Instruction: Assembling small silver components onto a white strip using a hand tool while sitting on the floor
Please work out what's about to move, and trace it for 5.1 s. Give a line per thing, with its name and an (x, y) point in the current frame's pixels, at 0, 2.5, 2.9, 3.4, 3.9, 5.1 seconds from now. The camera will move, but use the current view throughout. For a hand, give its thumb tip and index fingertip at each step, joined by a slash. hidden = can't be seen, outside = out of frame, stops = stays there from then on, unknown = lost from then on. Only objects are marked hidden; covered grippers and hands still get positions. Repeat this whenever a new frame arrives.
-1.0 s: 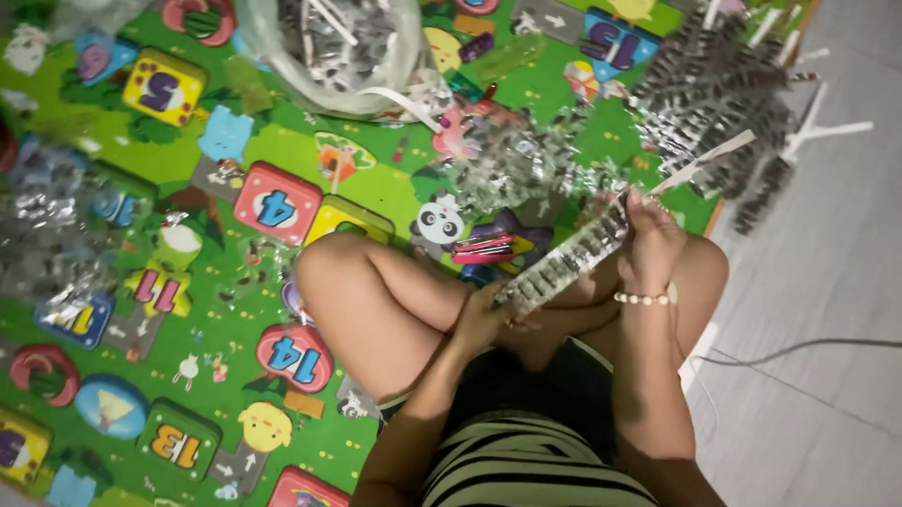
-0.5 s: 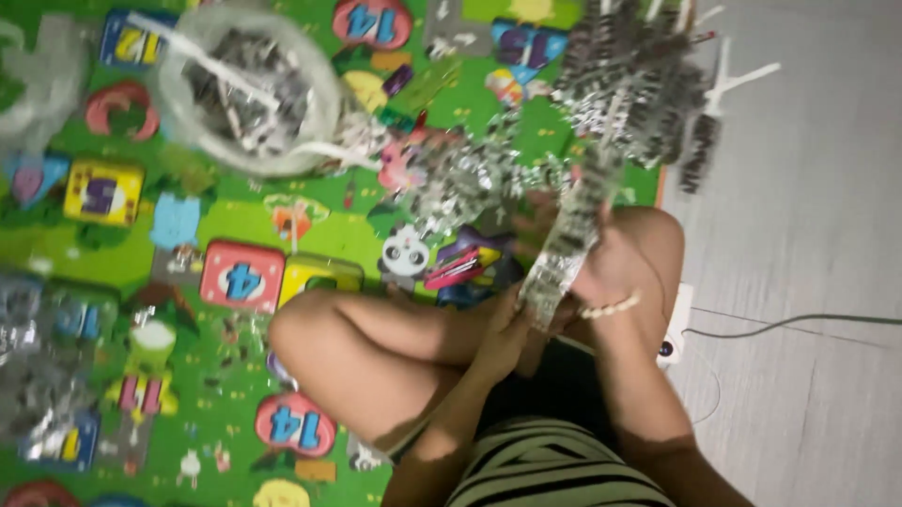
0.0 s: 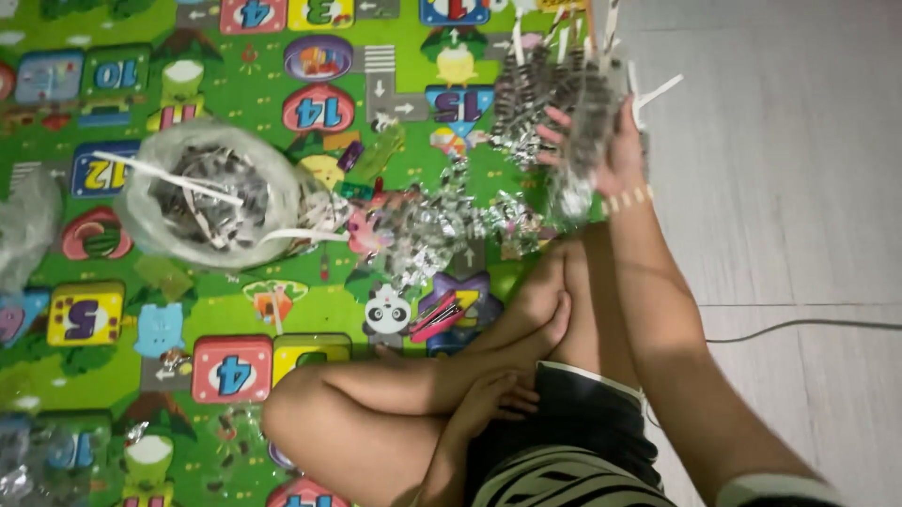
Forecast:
plain white paper strip: (307, 235) (307, 235) (301, 230) (437, 290) (397, 291) (224, 186)
left hand: (516, 375)/(532, 382) outside (349, 223)/(340, 231) (440, 269)/(444, 289) (363, 254)/(363, 264) (224, 246)/(234, 237)
right hand: (633, 94)/(574, 93) (510, 312)/(509, 292) (491, 320)/(490, 297) (460, 313)/(471, 324) (479, 330)/(475, 335) (536, 298)/(529, 289)

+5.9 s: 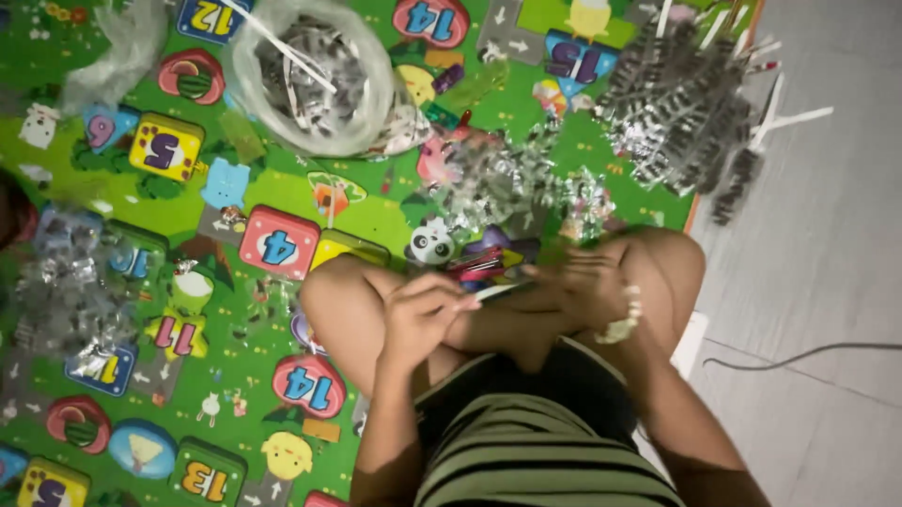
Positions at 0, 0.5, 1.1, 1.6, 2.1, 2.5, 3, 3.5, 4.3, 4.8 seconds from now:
plain white paper strip: (505, 289) (559, 302) (572, 305) (595, 283) (602, 279) (572, 286) (333, 215) (309, 198) (280, 177) (280, 177)
clear plastic bag of paper strips: (316, 76) (316, 76) (316, 76) (316, 76) (316, 76) (316, 76) (316, 76) (318, 90) (303, 99) (308, 96)
left hand: (473, 303)/(472, 313) (466, 365)/(462, 369) (500, 391)/(488, 403) (545, 323)/(536, 280) (584, 296)/(583, 290) (555, 284)/(552, 285) (300, 171)/(304, 167) (314, 133)/(326, 127) (317, 156)/(322, 158) (367, 148)/(361, 153)
right hand: (551, 293)/(536, 270) (654, 237)/(651, 238) (642, 205)/(638, 220) (622, 222)/(619, 243) (619, 239)/(607, 257) (590, 234)/(614, 224) (639, 254)/(656, 228) (644, 242)/(645, 229) (654, 244)/(646, 232) (653, 239)/(647, 230)

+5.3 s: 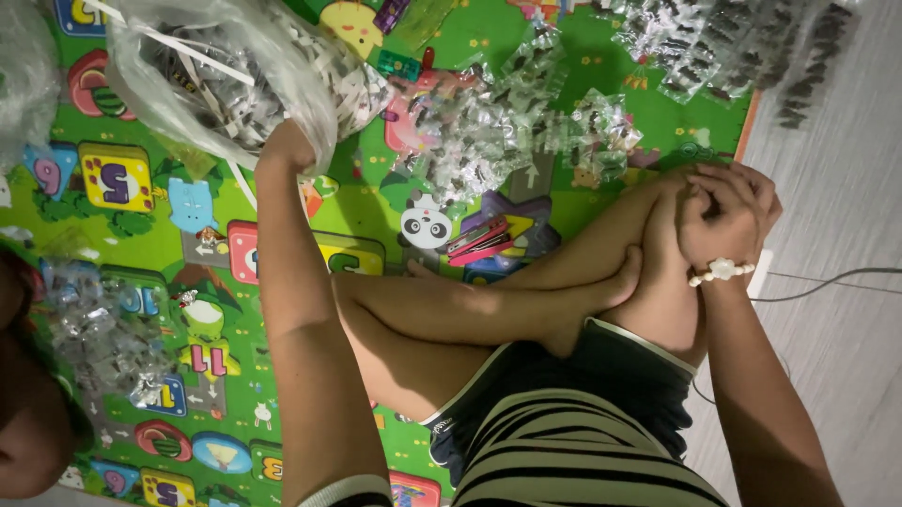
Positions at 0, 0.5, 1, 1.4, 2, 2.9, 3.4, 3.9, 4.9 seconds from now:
white paper strip with black print: hidden hidden hidden (247, 131) (422, 244) (514, 258) (551, 282) (582, 293) (516, 254)
clear plastic bag of paper strips: (225, 82) (234, 75) (222, 68) (237, 128) stops
left hand: (309, 151)/(314, 137) (315, 151)/(309, 143) (293, 113)/(298, 111) (253, 114)/(246, 110) (471, 323)/(477, 334) (527, 382)/(528, 388) (555, 411)/(552, 414) (574, 447)/(572, 444) (519, 296)/(519, 293)
right hand: (699, 192)/(688, 178) (704, 197)/(690, 183) (705, 198)/(690, 184) (708, 200)/(691, 186) (457, 294)/(453, 277) (512, 240)/(511, 231) (556, 193)/(553, 191) (593, 146)/(588, 155) (506, 291)/(507, 283)

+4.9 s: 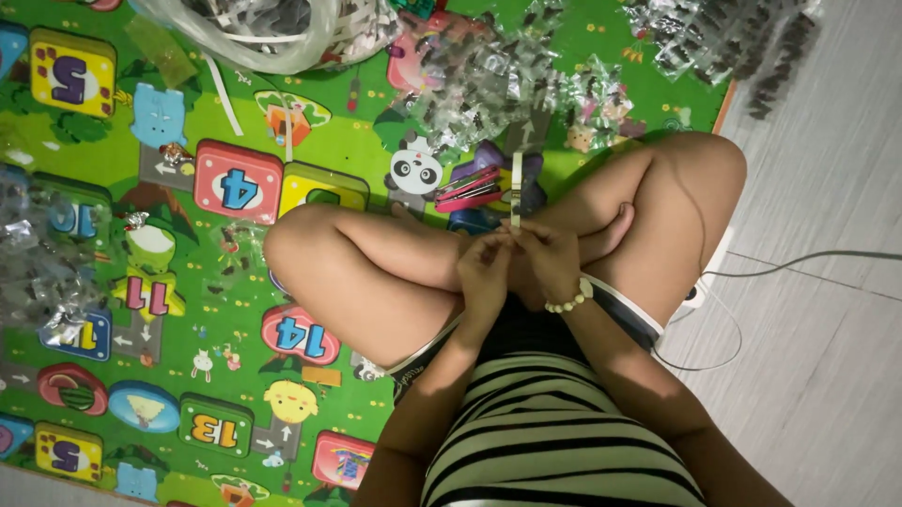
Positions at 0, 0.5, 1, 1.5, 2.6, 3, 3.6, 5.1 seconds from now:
white paper strip with black print: (516, 190) (522, 203) (530, 209) (539, 203) (547, 189) (558, 190) (580, 164) (586, 196)
left hand: (513, 236)/(512, 233) (514, 244)/(516, 243) (527, 248)/(534, 267) (535, 265)/(539, 293) (525, 277)/(532, 292) (515, 271)/(524, 293) (520, 274)/(526, 295) (526, 286)/(528, 307)
right hand: (503, 224)/(504, 217) (511, 211)/(512, 208) (523, 204)/(518, 202) (535, 195)/(530, 189) (538, 206)/(537, 198) (545, 209)/(546, 204) (550, 206)/(548, 200) (595, 182)/(583, 161)

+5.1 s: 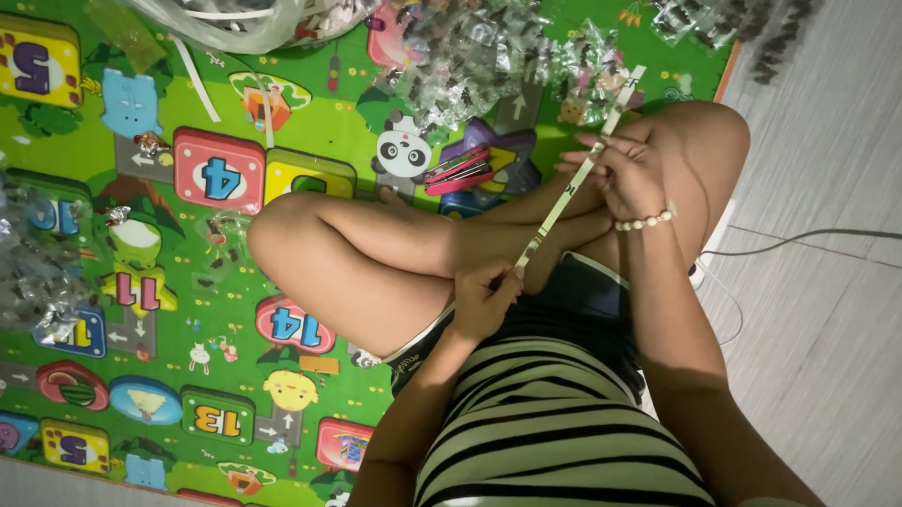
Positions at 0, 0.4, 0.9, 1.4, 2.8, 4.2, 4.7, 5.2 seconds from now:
white paper strip with black print: (581, 172) (586, 178) (597, 180) (602, 190) (655, 83) (543, 112) (524, 143) (556, 124)
small clear silver packet: hidden hidden hidden hidden (443, 48) (517, 160) (530, 173) (515, 159)
left hand: (519, 269)/(522, 291) (517, 272)/(517, 296) (521, 285)/(517, 306) (528, 282)/(527, 301) (464, 76)/(456, 33) (504, 168)/(516, 161) (516, 164)/(515, 170) (494, 162)/(494, 167)
right hand: (591, 156)/(578, 134) (613, 144)/(601, 123) (659, 91)/(655, 70) (678, 84)/(676, 80) (645, 98)/(643, 77) (527, 146)/(527, 136) (527, 177)/(519, 169) (550, 154)/(543, 143)

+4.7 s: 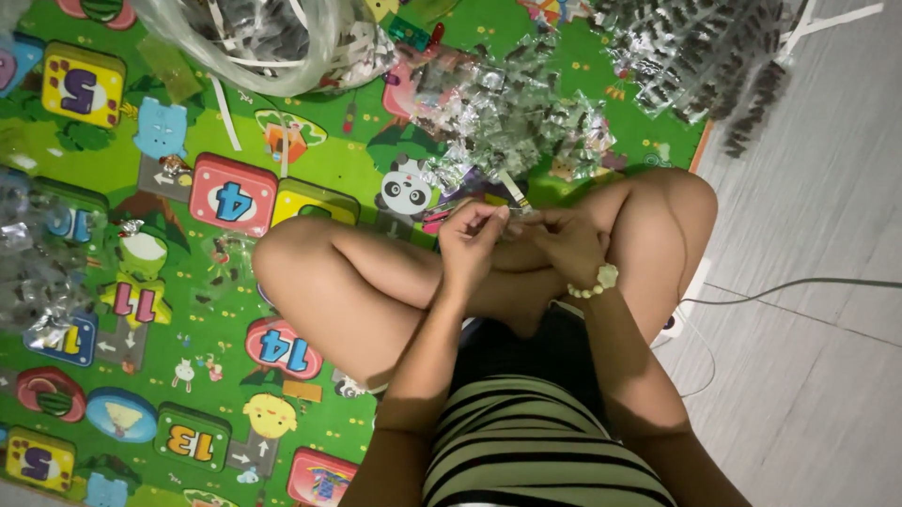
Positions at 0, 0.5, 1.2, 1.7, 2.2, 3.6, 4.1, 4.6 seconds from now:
white paper strip with black print: (516, 194) (543, 180) (546, 187) (526, 176) (517, 177) (511, 183) stops
small clear silver packet: (520, 221) (506, 207) (529, 226) (519, 229) (517, 237) (515, 239) (516, 233) (517, 225)
left hand: (508, 212)/(506, 217) (487, 209)/(486, 213) (528, 225)/(517, 216) (526, 214)/(522, 207) (520, 213)/(514, 201) (518, 224)/(503, 200) (515, 214)/(485, 188) (510, 207)/(484, 186)
right hand: (517, 224)/(510, 217) (537, 206)/(532, 195) (538, 215)/(555, 160) (530, 218)/(532, 213) (527, 224)/(528, 218) (522, 227)/(523, 225) (519, 228)/(521, 221) (521, 222)/(524, 218)

